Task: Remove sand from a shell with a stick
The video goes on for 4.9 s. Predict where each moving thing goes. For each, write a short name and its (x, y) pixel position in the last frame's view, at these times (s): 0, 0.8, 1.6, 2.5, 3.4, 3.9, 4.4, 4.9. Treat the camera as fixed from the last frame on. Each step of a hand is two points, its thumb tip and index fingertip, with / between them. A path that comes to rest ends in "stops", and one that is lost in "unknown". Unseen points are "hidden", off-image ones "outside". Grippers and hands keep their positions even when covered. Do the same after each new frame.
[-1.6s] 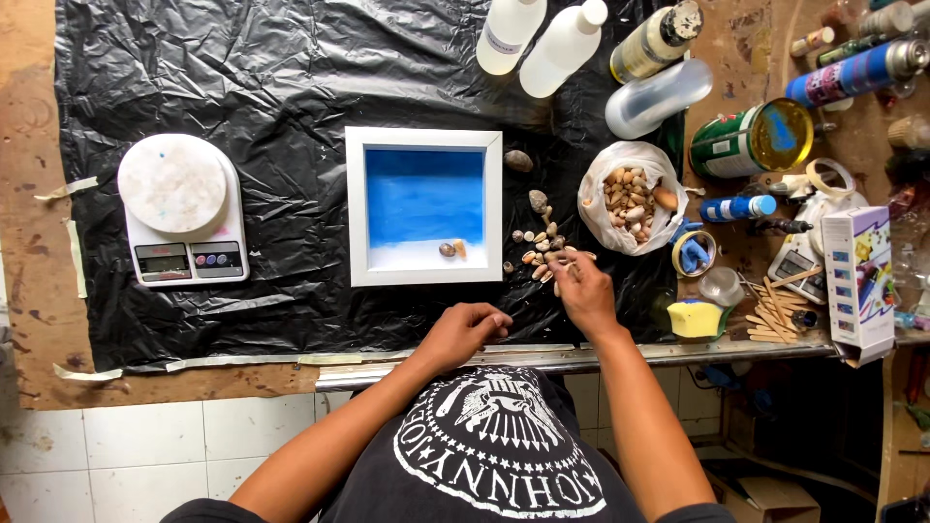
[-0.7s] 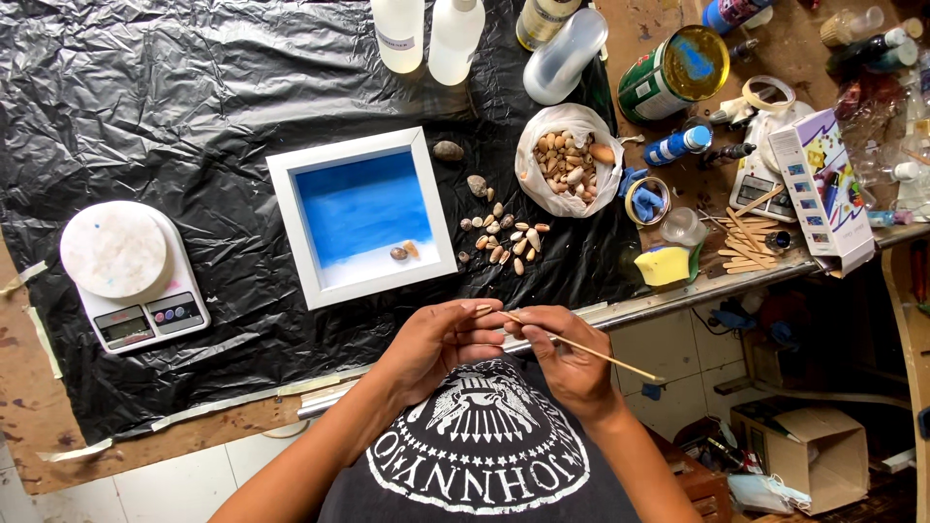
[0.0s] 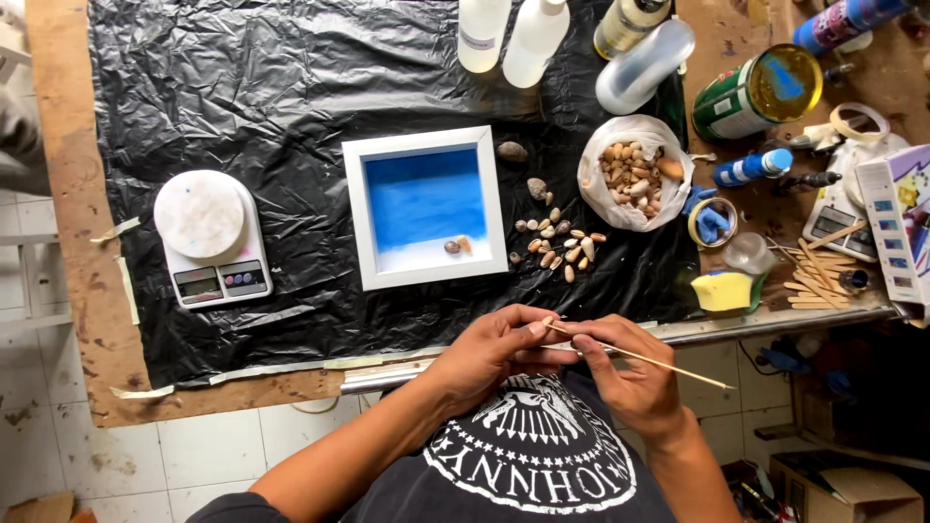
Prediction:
thin wooden skewer: (639, 357) (643, 376) (609, 362) (608, 307) (605, 320) (619, 337) (602, 321) (594, 350)
left hand: (545, 327)/(557, 321) (547, 335)/(559, 339) (537, 312)/(545, 315) (537, 313)/(544, 318) (537, 314)/(551, 317) (542, 312)/(558, 315) (536, 303)/(551, 307) (533, 308)/(545, 316)
right hand: (577, 341)/(568, 328) (584, 357)/(571, 341) (547, 324)/(537, 321) (562, 309)/(551, 316) (572, 309)/(552, 318) (575, 318)/(560, 316) (578, 311)/(557, 310) (553, 322)/(543, 320)

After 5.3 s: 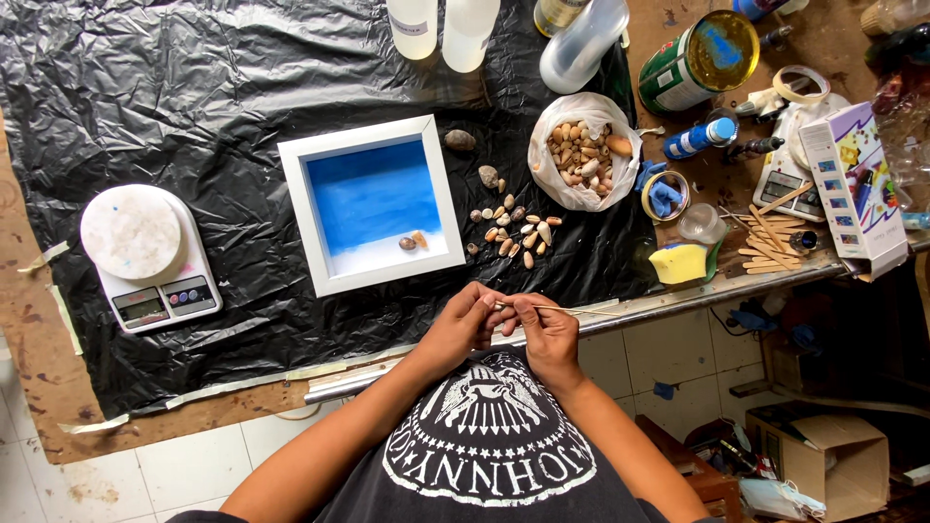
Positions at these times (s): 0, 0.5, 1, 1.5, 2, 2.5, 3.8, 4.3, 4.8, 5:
thin wooden skewer: (559, 309) (570, 322) (562, 313) (554, 334) (563, 321) (565, 313) (586, 338) (592, 330) (580, 339) (578, 335)
left hand: (488, 296)/(503, 302) (499, 309)/(507, 315) (496, 292)/(507, 289) (491, 295)/(502, 300) (497, 296)/(507, 299) (497, 291)/(493, 285) (496, 308)/(516, 288) (498, 321)/(516, 293) (495, 308)/(510, 285) (493, 309)/(508, 286)
right hand: (519, 298)/(500, 301) (517, 315)/(503, 319) (503, 301)/(501, 297) (508, 308)/(505, 309) (508, 306)/(507, 308) (528, 296)/(525, 300) (522, 307)/(516, 309) (519, 310)/(514, 315) (510, 310)/(505, 307) (512, 308)/(507, 307)

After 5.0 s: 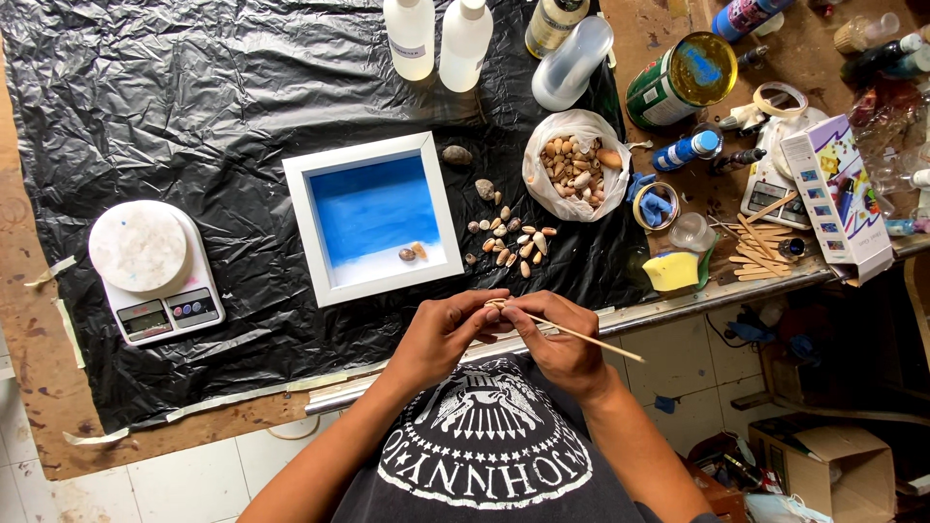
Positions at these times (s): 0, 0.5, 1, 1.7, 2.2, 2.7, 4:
thin wooden skewer: (574, 333) (579, 308) (574, 343) (596, 325) (595, 342) (577, 329) (512, 319)
small tan oval shell: (494, 304) (501, 314) (499, 309) (498, 308) (500, 309) (502, 309) (427, 283)
left hand: (492, 311)/(506, 289) (499, 319)/(515, 303) (496, 317)/(508, 299) (494, 312)/(510, 298) (498, 317)/(512, 298) (498, 305)/(512, 302) (422, 281)/(433, 275)
right hand: (510, 308)/(505, 308) (518, 305)/(511, 313) (507, 317)/(504, 316) (524, 305)/(521, 314) (520, 311)/(516, 318) (519, 307)/(511, 312) (497, 296)/(492, 284)

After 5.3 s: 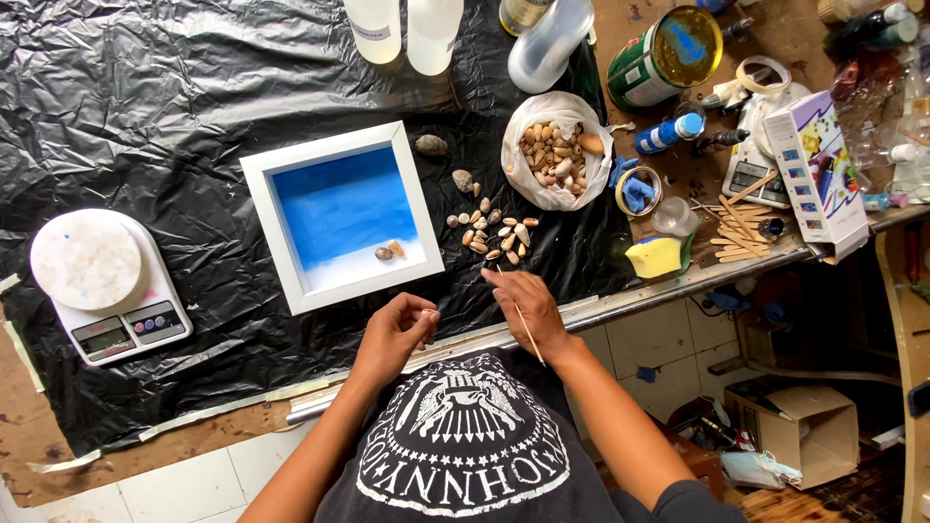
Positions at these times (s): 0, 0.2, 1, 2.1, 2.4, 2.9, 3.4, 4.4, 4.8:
thin wooden skewer: (520, 315) (531, 325) (603, 423) (627, 438) (617, 430) (618, 388) (564, 296) (586, 261) (596, 283)
small tan oval shell: (432, 314) (444, 303) (494, 357) (507, 378) (503, 374) (499, 359) (466, 306) hidden hidden
left hand: (436, 316)/(434, 307) (453, 309)/(455, 299) (503, 372)/(494, 355) (508, 389)/(502, 364) (504, 385)/(500, 364) (498, 368)/(498, 350) (467, 311)/(473, 295) (459, 210)/(453, 203) (475, 216)/(476, 211)
right hand: (492, 295)/(483, 277) (500, 291)/(492, 276) (530, 393)/(528, 376) (535, 399)/(520, 375) (522, 386)/(516, 370) (523, 367)/(520, 358) (541, 297)/(525, 299) (572, 286)/(567, 265) (580, 301)/(566, 287)

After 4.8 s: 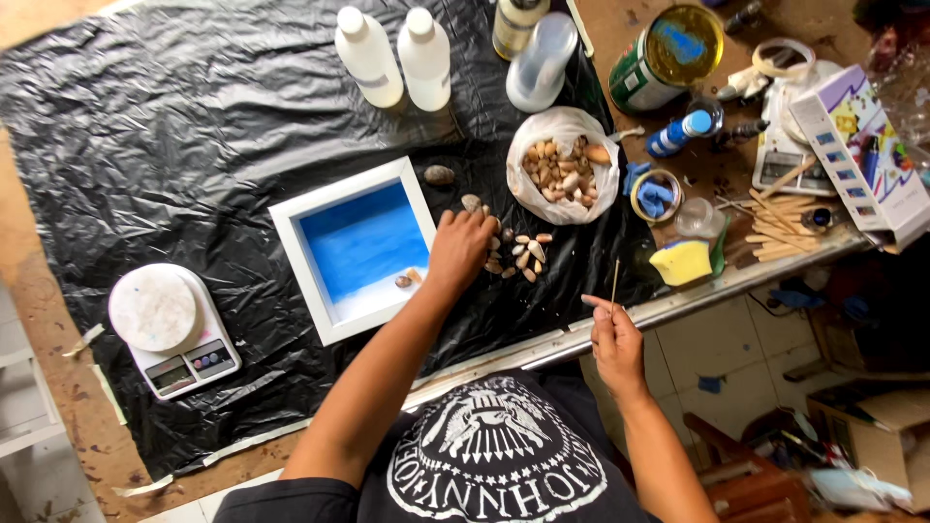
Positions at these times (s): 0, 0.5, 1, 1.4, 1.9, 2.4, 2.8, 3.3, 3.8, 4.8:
thin wooden skewer: (615, 291) (654, 281) (714, 310) (740, 317) (717, 341) (675, 290) (701, 295) (708, 271) (585, 349) (714, 313)
small cream oval shell: hidden hidden (533, 297) (568, 304) (576, 307) (574, 305) (581, 304) (568, 295) (552, 289) (569, 300)
left hand: (488, 235)/(489, 230) (511, 249)/(515, 233) (528, 303)/(529, 289) (571, 315)/(567, 292) (574, 319)/(572, 296) (575, 314)/(573, 297) (581, 318)/(577, 298) (569, 304)/(569, 283) (554, 283)/(552, 275) (578, 310)/(577, 283)
right hand: (600, 311)/(585, 297) (631, 294)/(598, 292) (667, 301)/(628, 275) (646, 313)/(631, 305) (629, 320)/(611, 303) (615, 296)/(599, 298) (614, 316)/(600, 303) (656, 278)/(635, 280) (549, 315)/(544, 311) (639, 319)/(618, 301)

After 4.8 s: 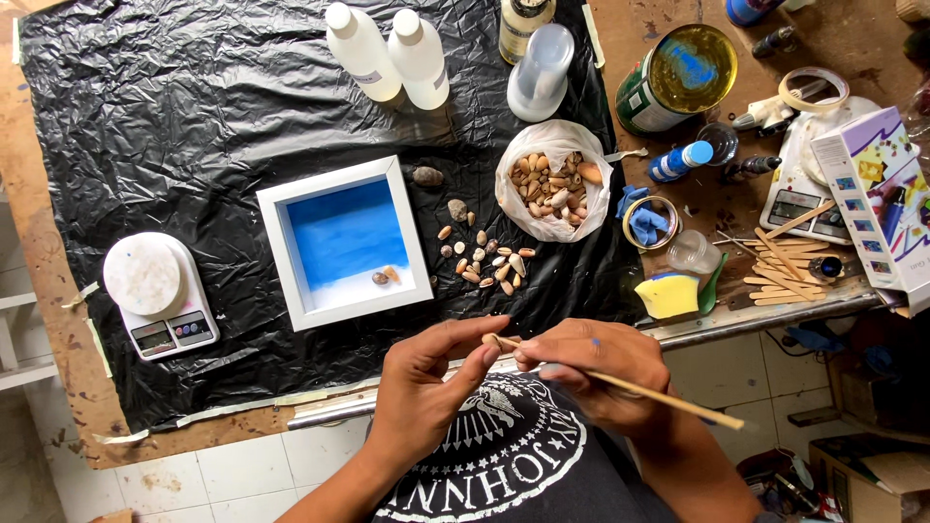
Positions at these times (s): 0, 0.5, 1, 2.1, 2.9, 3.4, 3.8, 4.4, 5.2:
thin wooden skewer: (619, 384) (614, 356) (522, 314) (569, 308) (582, 296) (576, 283) (580, 295) (565, 286) (559, 278)
left hand: (497, 352)/(504, 322) (490, 345)/(507, 315) (493, 336)/(516, 331) (493, 339)/(511, 327) (492, 328)/(510, 315) stops
right hand: (542, 377)/(526, 353) (535, 348)/(517, 335) (489, 347)/(484, 348) (519, 331)/(508, 336) (532, 309)/(514, 322) (522, 309)/(507, 329) (537, 310)/(515, 328) (514, 322)/(500, 335) (516, 309)/(499, 326)

